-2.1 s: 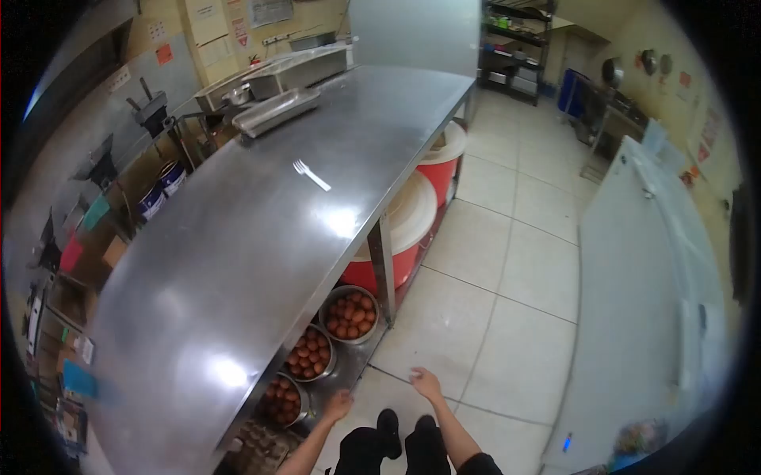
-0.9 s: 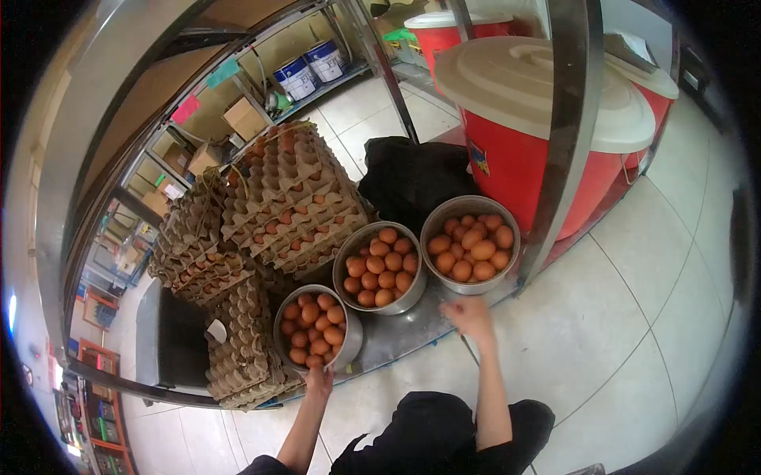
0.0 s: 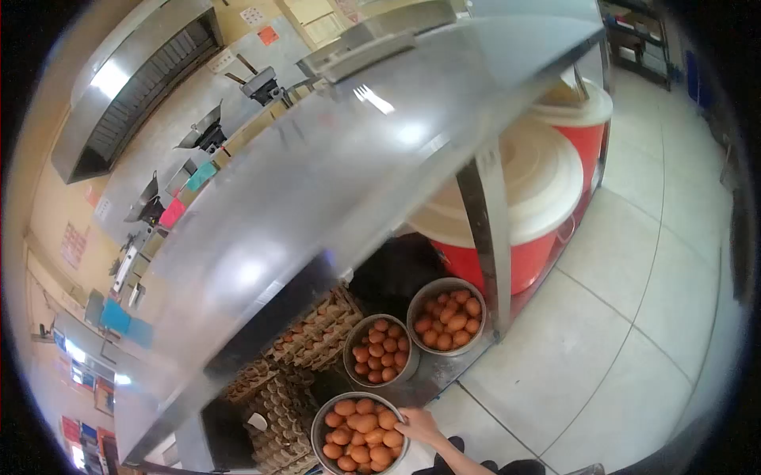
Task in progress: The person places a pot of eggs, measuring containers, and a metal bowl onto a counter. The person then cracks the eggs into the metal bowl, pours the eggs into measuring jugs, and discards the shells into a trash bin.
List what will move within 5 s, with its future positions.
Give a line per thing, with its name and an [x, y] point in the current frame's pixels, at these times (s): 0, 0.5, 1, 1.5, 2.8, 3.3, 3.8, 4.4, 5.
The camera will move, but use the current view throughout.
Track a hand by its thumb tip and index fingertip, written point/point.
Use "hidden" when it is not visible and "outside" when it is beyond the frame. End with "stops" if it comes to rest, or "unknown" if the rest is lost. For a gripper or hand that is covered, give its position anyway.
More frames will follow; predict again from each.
left hand: [359, 460]/[349, 450] outside [99, 374]/[111, 343] [493, 258]/[481, 212] unknown

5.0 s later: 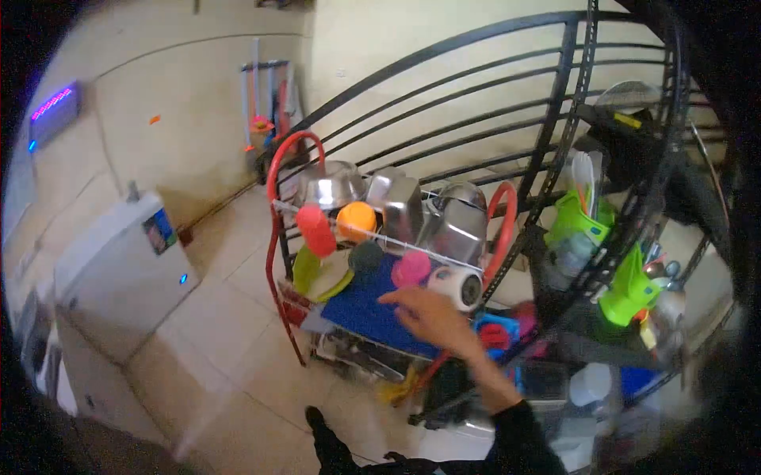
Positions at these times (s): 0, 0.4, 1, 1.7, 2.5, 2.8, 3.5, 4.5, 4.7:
small steel bowl: [461, 198] [452, 193] [438, 425] outside hidden hidden hidden hidden hidden
left hand: [291, 445]/[282, 437] [269, 327]/[268, 319] [378, 352]/[387, 344] outside unknown
right hand: [403, 307]/[391, 293] [451, 192]/[448, 188] [488, 446]/[488, 458] unknown

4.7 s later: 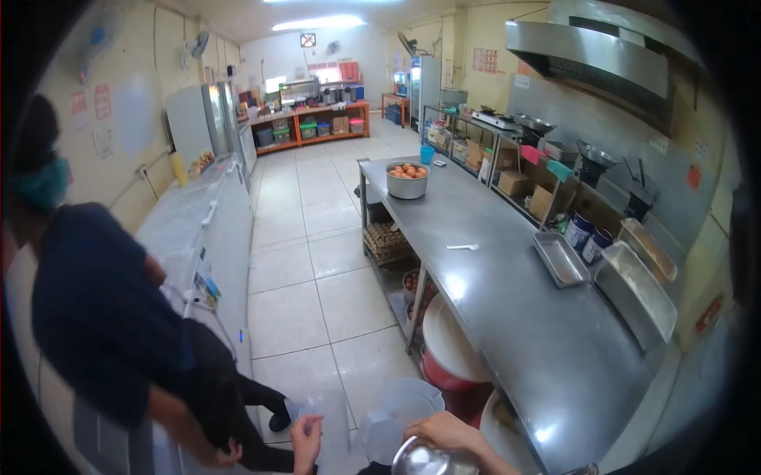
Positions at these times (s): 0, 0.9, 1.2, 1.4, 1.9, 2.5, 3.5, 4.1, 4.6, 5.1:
small steel bowl: [433, 460] [343, 182] [378, 173] stops
wide clear measuring jug: [319, 427] [276, 198] [315, 141] [344, 125] [404, 127] [402, 156] stops
tall clear measuring jug: [400, 418] [286, 217] [327, 157] [357, 140] [405, 142] [418, 160] stops
gray lidded trash bin: hidden [383, 173] [383, 173] [383, 173] [383, 173] [383, 173] [383, 196] [374, 191] stops
left hand: [322, 421]/[311, 407] [274, 217]/[266, 213] [310, 161]/[308, 157] [339, 144]/[339, 141] [392, 139]/[395, 134] [387, 159]/[389, 157] [373, 195]/[374, 197] [354, 203]/[355, 206] [354, 214]/[355, 215] [344, 218]/[343, 218]
right hand: [412, 439]/[406, 433] [358, 172]/[360, 169] [390, 172]/[395, 172] [388, 160]/[398, 160] [393, 141]/[395, 139] [393, 147]/[395, 145] [372, 176]/[381, 175] [376, 166]/[383, 165] [403, 159]/[404, 157] [417, 166]/[422, 160]

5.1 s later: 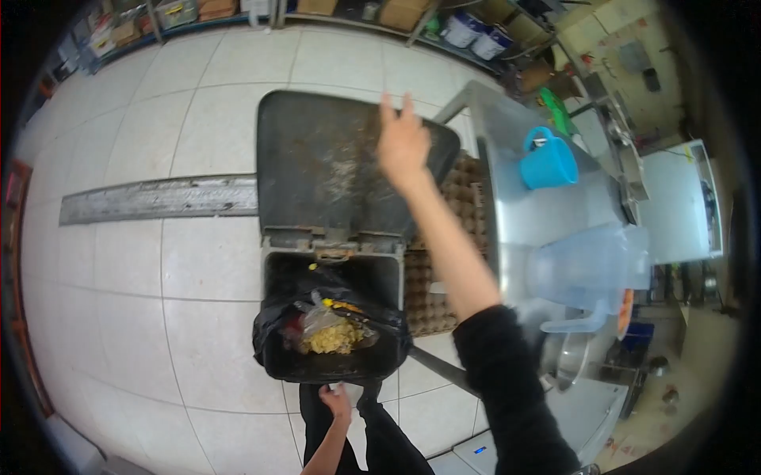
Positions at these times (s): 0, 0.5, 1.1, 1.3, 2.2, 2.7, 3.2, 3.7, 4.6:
metal pot of eggs: [623, 312] [623, 312] [580, 308] [568, 322] [597, 328] stops
small steel bowl: [568, 359] [568, 359] [556, 346] [545, 345] stops
gray lidded trash bin: [333, 297] [383, 297] stops
brown egg: hidden hidden hidden hidden [615, 319] [612, 334] [583, 352] [448, 376] hidden
brown egg: hidden hidden hidden hidden hidden hidden hidden [615, 314] [621, 350]
left hand: [339, 380]/[321, 377] [519, 366]/[511, 335] [536, 361]/[535, 335] [521, 362]/[517, 334] [513, 404]/[491, 411] [607, 350]/[616, 323] [572, 359]/[586, 335] [456, 377]/[445, 359] [606, 358]/[616, 329]
right hand: [389, 129]/[386, 94] [654, 324]/[650, 315] [613, 331]/[614, 320] [602, 349]/[605, 339] [618, 318]/[615, 306] [607, 336]/[604, 319] [584, 359]/[597, 333] [601, 316]/[605, 296] [604, 336]/[592, 321]

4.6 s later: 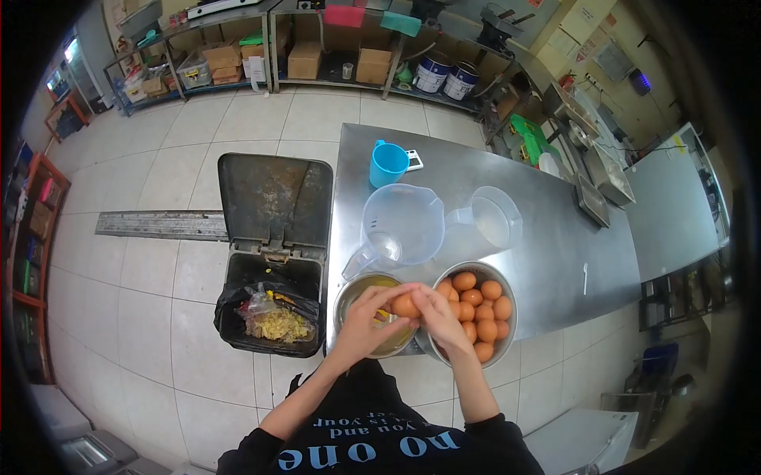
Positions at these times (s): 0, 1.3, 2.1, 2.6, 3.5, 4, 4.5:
brown egg: [407, 305] [295, 324] [292, 327] [292, 327] hidden hidden hidden
brown egg: hidden [451, 309] [416, 306] [391, 312] [261, 335] hidden hidden
brown egg: hidden hidden hidden hidden hidden [453, 292] [425, 296]
left hand: [401, 317]/[403, 284] [307, 323]/[278, 301] [406, 316]/[408, 291] [397, 323]/[389, 299] [272, 330]/[249, 318] [271, 310]/[244, 299] [321, 309]/[310, 292]
right hand: [409, 299]/[400, 286] [443, 309]/[455, 291] [415, 303]/[411, 286] [400, 316]/[390, 293] [311, 344]/[310, 326] [454, 291]/[455, 270] [422, 302]/[418, 283]

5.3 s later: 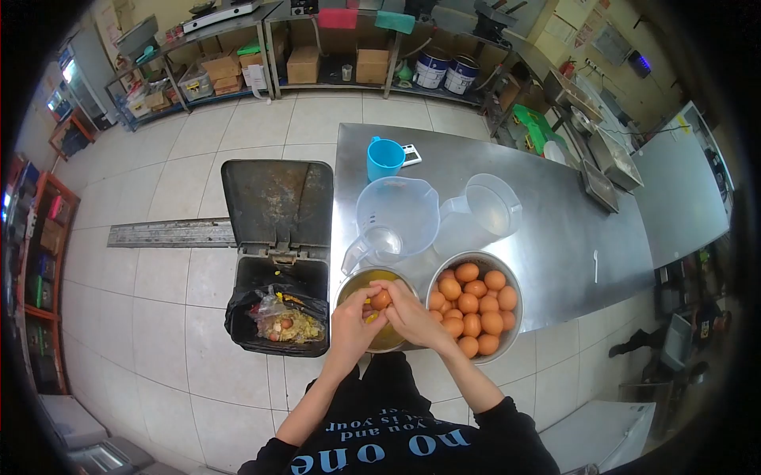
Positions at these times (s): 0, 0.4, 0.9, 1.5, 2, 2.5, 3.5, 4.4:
brown egg: hidden hidden [454, 314] [422, 286] [383, 305] [303, 329] hidden hidden
brown egg: hidden hidden hidden hidden hidden [453, 287] [418, 290] [385, 303]
left hand: [383, 310]/[378, 288] [375, 311]/[373, 281] [287, 317]/[263, 296] [371, 307]/[371, 285] [372, 316]/[378, 289] [328, 336]/[310, 311] [393, 312]/[395, 283] [382, 313]/[381, 278]
right hand: [391, 305]/[378, 280] [392, 311]/[379, 281] [447, 316]/[442, 302] [414, 293]/[414, 269] [388, 315]/[375, 284] [446, 295]/[450, 270] [416, 292]/[413, 277] [386, 317]/[385, 287]

